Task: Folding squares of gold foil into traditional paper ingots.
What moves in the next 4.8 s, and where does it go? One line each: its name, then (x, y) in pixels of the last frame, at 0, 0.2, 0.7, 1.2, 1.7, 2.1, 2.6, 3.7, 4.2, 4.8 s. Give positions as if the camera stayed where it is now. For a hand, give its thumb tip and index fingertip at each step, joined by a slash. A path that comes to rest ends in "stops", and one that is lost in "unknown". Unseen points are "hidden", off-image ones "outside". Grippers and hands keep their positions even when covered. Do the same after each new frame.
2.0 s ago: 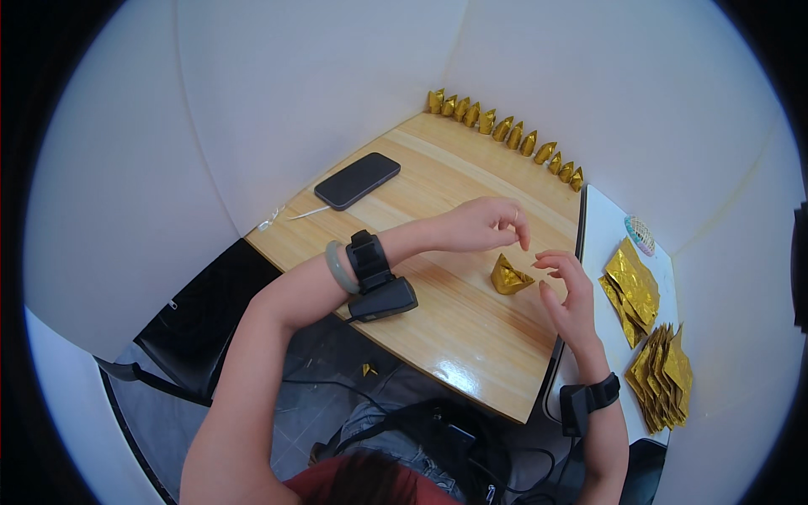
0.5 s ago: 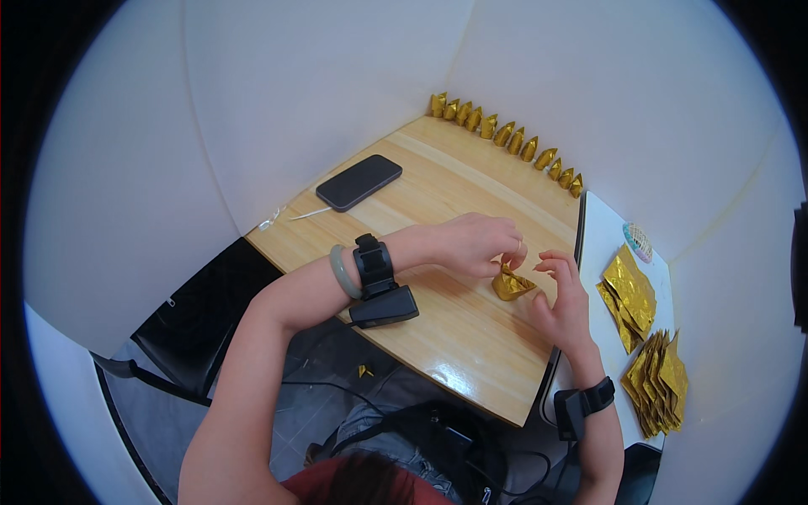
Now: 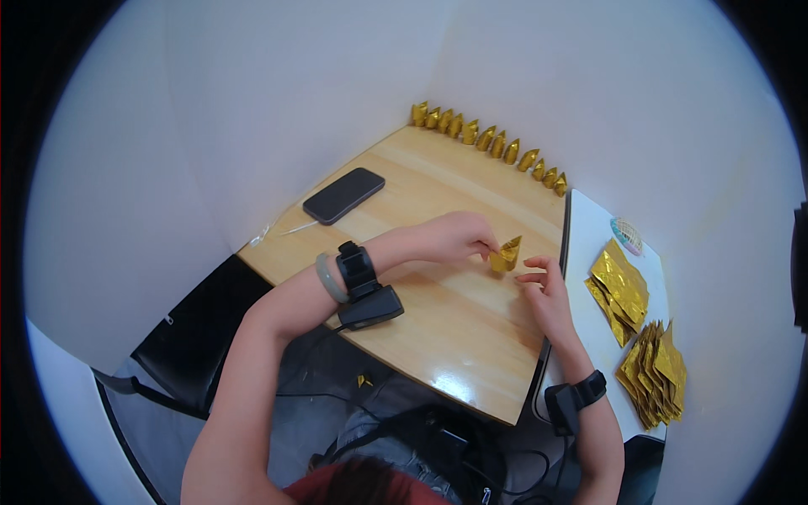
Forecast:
folded gold foil ingot: (505, 256) (514, 223) (550, 159) (540, 165) stops
gold foil square with tan back: (621, 280) (621, 280) (621, 280) (621, 280) (621, 280) (621, 280) (622, 283) (581, 225) (492, 273) (492, 273)
left hand: (486, 253)/(494, 254) (497, 223)/(503, 221) (549, 155)/(549, 151) (535, 161)/(536, 160) (531, 158)/(532, 160) (549, 150)/(553, 147) (592, 295)/(610, 274) (542, 210)/(545, 208) (471, 255)/(484, 238) (493, 298)/(513, 263)
right hand: (530, 287)/(529, 263) (524, 289)/(523, 266) (509, 305)/(505, 285) (498, 314)/(492, 287) (497, 315)/(492, 287) (497, 315)/(493, 288) (498, 312)/(496, 289) (514, 294)/(516, 278) (536, 285)/(565, 240) (508, 314)/(511, 268)

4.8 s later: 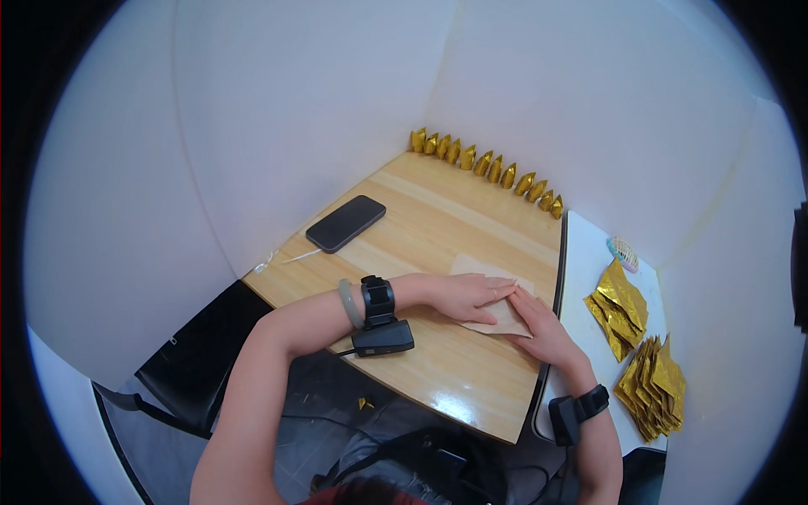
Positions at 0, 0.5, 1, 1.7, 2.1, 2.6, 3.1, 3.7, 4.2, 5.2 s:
gold foil square with tan back: (491, 298) (494, 298) (491, 294) (509, 283) (500, 286) (505, 291) (507, 288) (504, 289) (504, 295) (503, 297)
right hand: (507, 337)/(509, 292) (518, 333)/(507, 294) (536, 320)/(518, 294) (523, 312)/(550, 269) (498, 323)/(521, 276) (496, 329)/(522, 286) (516, 322)/(534, 287) (521, 316)/(526, 292) (525, 318)/(518, 299) (520, 310)/(519, 294)

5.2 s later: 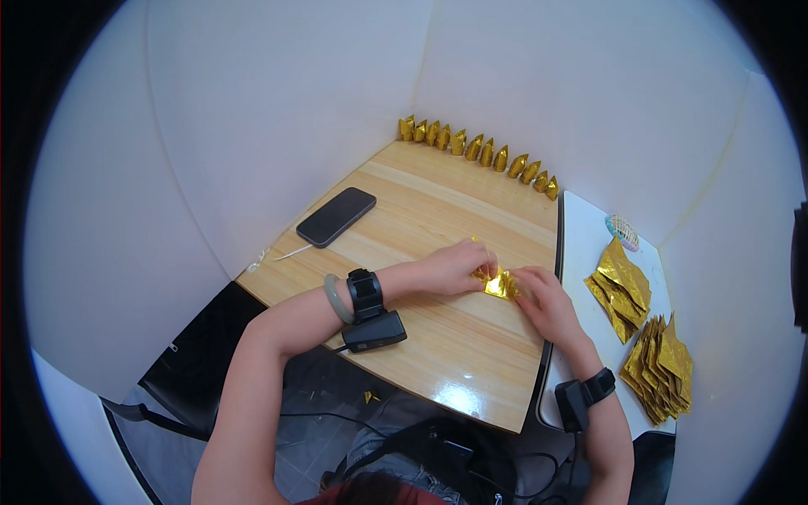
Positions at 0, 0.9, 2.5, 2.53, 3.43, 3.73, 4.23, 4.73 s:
left hand: (484, 287)/(485, 281) (479, 294)/(483, 276) (482, 300)/(505, 294) (484, 300)/(507, 291) (479, 298)/(496, 269) (478, 306)/(486, 279) (481, 283)/(489, 277) (477, 317)/(495, 281)
right hand: (519, 295)/(518, 278) (518, 300)/(517, 281) (521, 294)/(521, 281) (520, 293)/(521, 280) (515, 295)/(520, 283) (516, 297)/(525, 285) (537, 288)/(537, 282) (494, 321)/(511, 272)

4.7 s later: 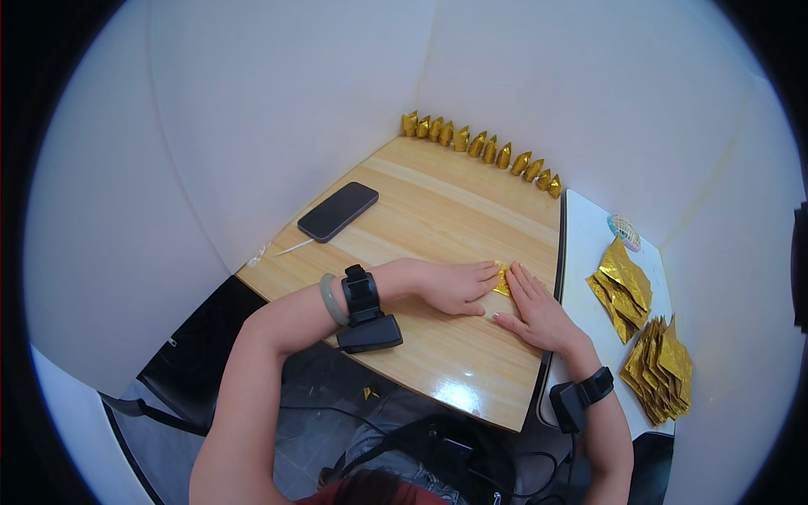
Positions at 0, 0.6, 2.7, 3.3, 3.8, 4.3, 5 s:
left hand: (478, 314)/(497, 279) (475, 334)/(486, 273) (476, 298)/(482, 278) (481, 301)/(475, 290) (479, 308)/(474, 291) (482, 284)/(480, 278) (479, 270)/(483, 265)
right hand: (496, 318)/(513, 270) (491, 315)/(513, 269) (509, 299)/(512, 287) (511, 308)/(512, 292) (518, 306)/(514, 295) (516, 288)/(516, 280) (513, 280)/(511, 269)

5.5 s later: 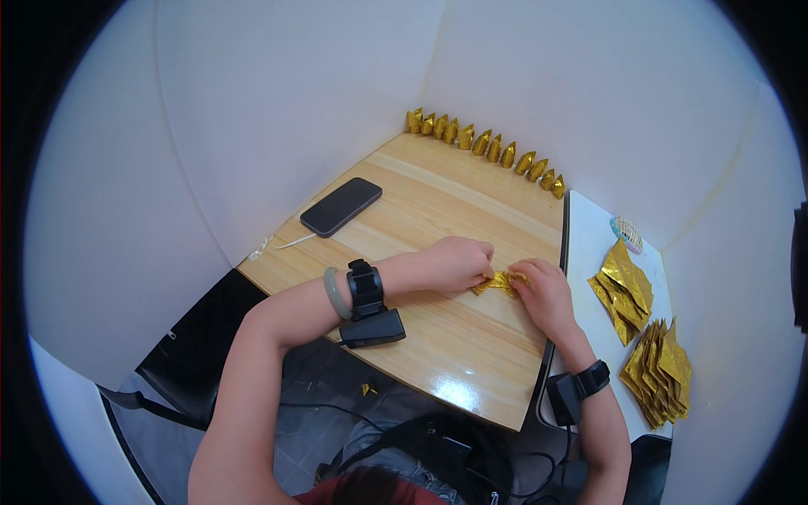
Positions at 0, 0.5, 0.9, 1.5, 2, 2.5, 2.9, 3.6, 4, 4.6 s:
left hand: (482, 281)/(485, 281) (485, 286)/(490, 281) (486, 291)/(491, 280) (484, 286)/(496, 282) (482, 285)/(489, 279) (479, 297)/(492, 286) (480, 296)/(498, 273) (482, 282)/(485, 278) stops
right hand: (519, 282)/(517, 271) (490, 320)/(501, 269) (497, 322)/(512, 271) (524, 306)/(538, 269) (512, 325)/(507, 285) (507, 305)/(505, 293) (506, 294)/(511, 283) (507, 291)/(512, 283) (505, 294)/(509, 285) (502, 299)/(513, 286)

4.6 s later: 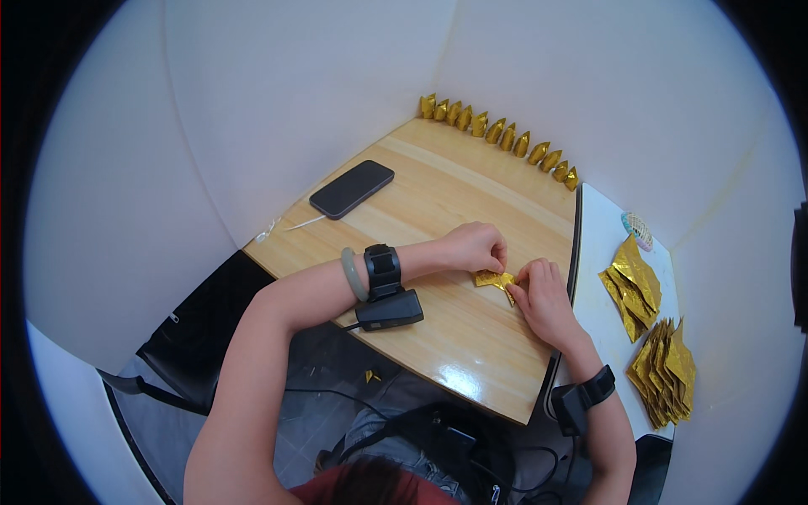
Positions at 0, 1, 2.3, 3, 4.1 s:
left hand: (499, 270)/(497, 267) (496, 266)/(500, 265) (500, 267)/(501, 265) (500, 267)/(499, 266) (517, 273)/(515, 268)
right hand: (513, 289)/(524, 277) (521, 287)/(522, 273) (527, 281)/(523, 274) (515, 287)/(520, 275) (529, 266)/(528, 268)

